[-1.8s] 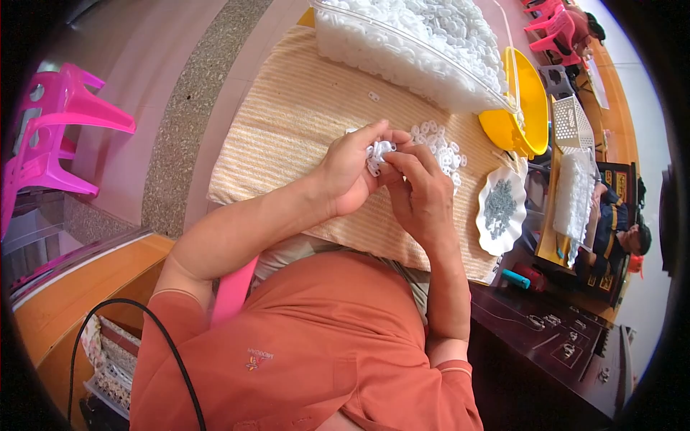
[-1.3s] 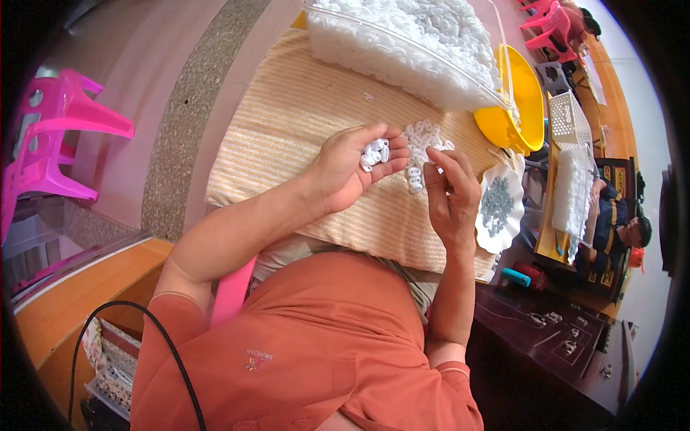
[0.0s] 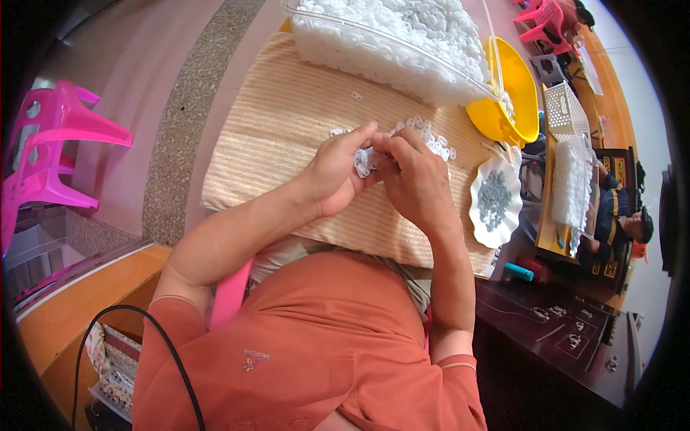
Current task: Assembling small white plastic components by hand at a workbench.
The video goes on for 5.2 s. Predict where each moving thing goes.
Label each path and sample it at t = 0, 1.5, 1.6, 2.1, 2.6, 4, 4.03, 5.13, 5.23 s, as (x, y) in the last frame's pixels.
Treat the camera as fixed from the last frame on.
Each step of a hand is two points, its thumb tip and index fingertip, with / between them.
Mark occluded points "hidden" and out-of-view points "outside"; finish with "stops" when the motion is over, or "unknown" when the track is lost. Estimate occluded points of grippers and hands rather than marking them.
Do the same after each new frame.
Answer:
handful of small white plastic inserts: (364, 162) hidden hidden hidden (354, 159) (365, 151) (365, 151) (343, 152) (343, 152)
left hand: (367, 126)/(387, 137) (359, 104)/(356, 130) (369, 111)/(355, 137) (377, 140)/(367, 136) (366, 121)/(363, 104) (360, 170)/(359, 156) (360, 169)/(359, 156) (325, 178)/(321, 156) (326, 175)/(322, 158)
right hand: (383, 160)/(379, 142) (435, 160)/(440, 155) stops

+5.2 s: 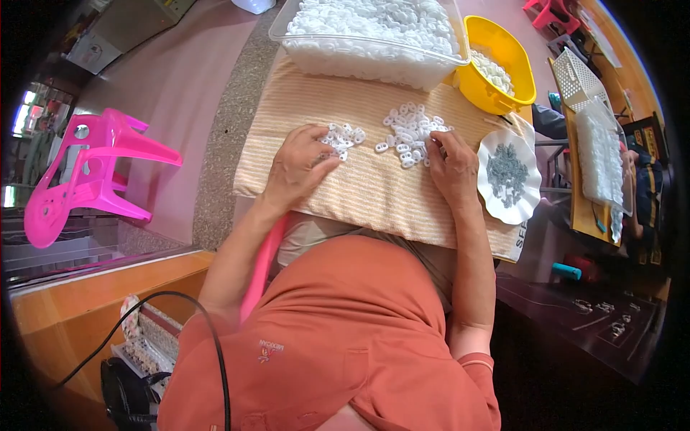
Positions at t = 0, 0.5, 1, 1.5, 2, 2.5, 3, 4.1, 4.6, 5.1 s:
small white plastic insert: hidden hidden hidden hidden hidden (348, 168) (356, 178) stops
left hand: (334, 163)/(329, 149) (326, 158)/(319, 146) (319, 156)/(316, 151) (315, 145)/(315, 143) (340, 162)/(341, 155) (345, 169)/(345, 165) (348, 176)/(348, 169) (352, 185)/(354, 175) unknown
right hand: (433, 143)/(435, 139) (432, 143)/(433, 138) (432, 142)/(433, 138) (434, 142)/(433, 140) (428, 143)/(430, 139) (439, 147)/(441, 139) (507, 188)/(506, 177) (503, 193)/(504, 189) (508, 193)/(509, 186) (509, 194)/(508, 185)

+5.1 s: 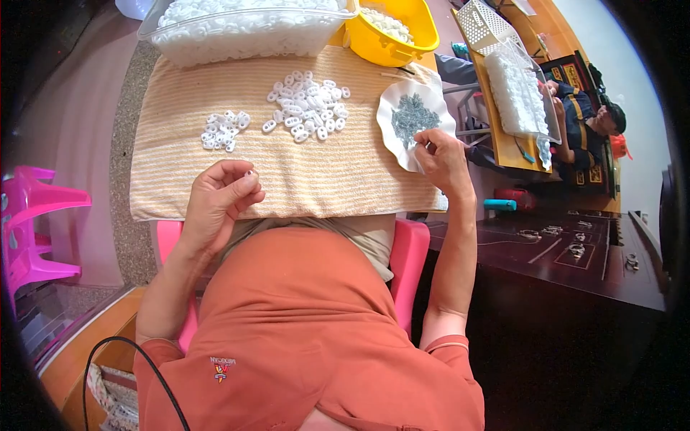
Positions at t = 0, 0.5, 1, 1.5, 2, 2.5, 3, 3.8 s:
small white plastic insert: (250, 173) (254, 175) (274, 181) (278, 182) (278, 184) stops
tiny grey metal spring: hidden (415, 136) (324, 168) (285, 182) stops
left hand: (250, 178)/(250, 168) (252, 178)/(254, 169) (267, 186)/(273, 171) (271, 187)/(275, 176) (272, 188)/(277, 178) (272, 187)/(278, 177) (276, 191)/(280, 179) (279, 191)/(283, 181)
right hand: (423, 145)/(420, 136) (418, 140)/(419, 135) (328, 171)/(327, 168) (288, 183)/(285, 179) (292, 181)/(287, 179) (296, 180)/(290, 180) (293, 183)/(289, 185) (292, 185)/(293, 190)

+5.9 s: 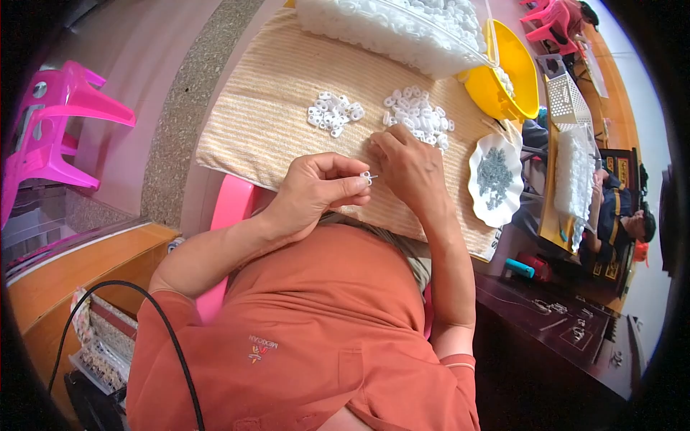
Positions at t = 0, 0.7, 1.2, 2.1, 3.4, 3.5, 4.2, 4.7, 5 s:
white oval two-hole plastic shell: hidden (385, 160) (384, 172) (385, 175) (379, 178) (378, 179) (379, 183) (378, 187) (377, 188)
right hand: (386, 152)/(383, 145) (385, 170)/(385, 151) (382, 184)/(381, 162) (384, 188)/(381, 164) (379, 188)/(375, 171) (380, 189)/(375, 170) (381, 194)/(374, 172) (378, 200)/(374, 177) (378, 201)/(375, 176)

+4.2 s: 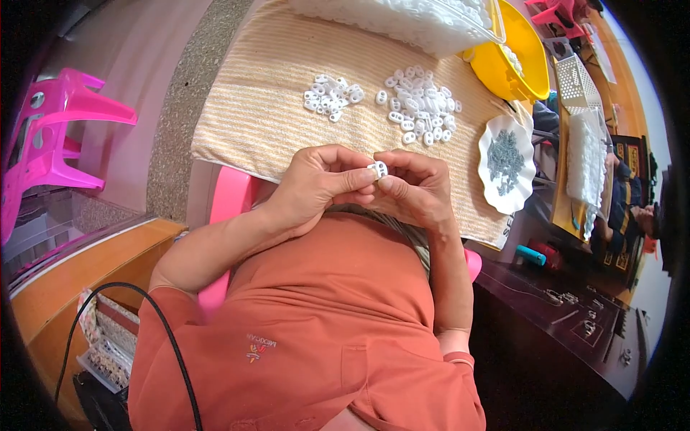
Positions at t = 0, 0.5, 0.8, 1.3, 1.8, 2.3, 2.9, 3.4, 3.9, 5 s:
small white plastic insert: (374, 170) (375, 175) (374, 175) (375, 176) (379, 186) (379, 172) (406, 154) (562, 104) (582, 100) hidden
white oval two-hole plastic shell: (381, 169) (380, 174) (379, 175) (378, 175) (380, 186) (382, 171) (406, 152) (562, 104) (582, 100) hidden
left hand: (365, 171)/(368, 166) (366, 173)/(368, 171) (366, 173)/(370, 170) (368, 173)/(370, 169) (369, 183)/(365, 178) (368, 166)/(371, 163) (366, 177)/(375, 169) (362, 176)/(370, 166) (354, 163)/(358, 153) (315, 126)/(314, 109)
right hand: (384, 182)/(375, 158) (381, 188)/(375, 163) (380, 189)/(376, 162) (376, 188)/(374, 164) (372, 200)/(371, 173) (379, 181)/(376, 162) (402, 163)/(408, 142) (557, 107)/(566, 96) (577, 101)/(589, 95) (494, 111)/(500, 101)

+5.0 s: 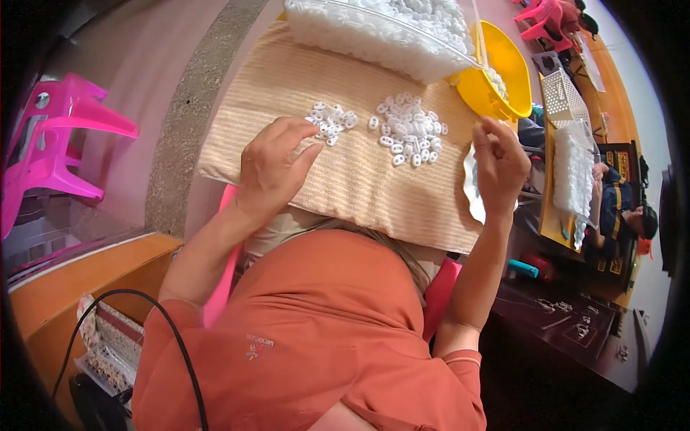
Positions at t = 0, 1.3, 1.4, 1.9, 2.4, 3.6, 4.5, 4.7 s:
small white plastic insert: hidden hidden hidden hidden (343, 144) (376, 203) stops
left hand: (315, 149)/(314, 133) (328, 142)/(328, 135) (328, 142)/(328, 134) (332, 132)/(330, 127) (341, 147)/(341, 143) (372, 196)/(376, 195) (370, 202)/(376, 195) (370, 203)/(375, 197)
right hand: (478, 131)/(483, 122) (444, 183)/(448, 172) (444, 184)/(448, 173) (446, 190)/(451, 181) (482, 203)/(486, 195) (372, 213)/(385, 204) (481, 192)/(486, 185) (491, 192)/(495, 185)

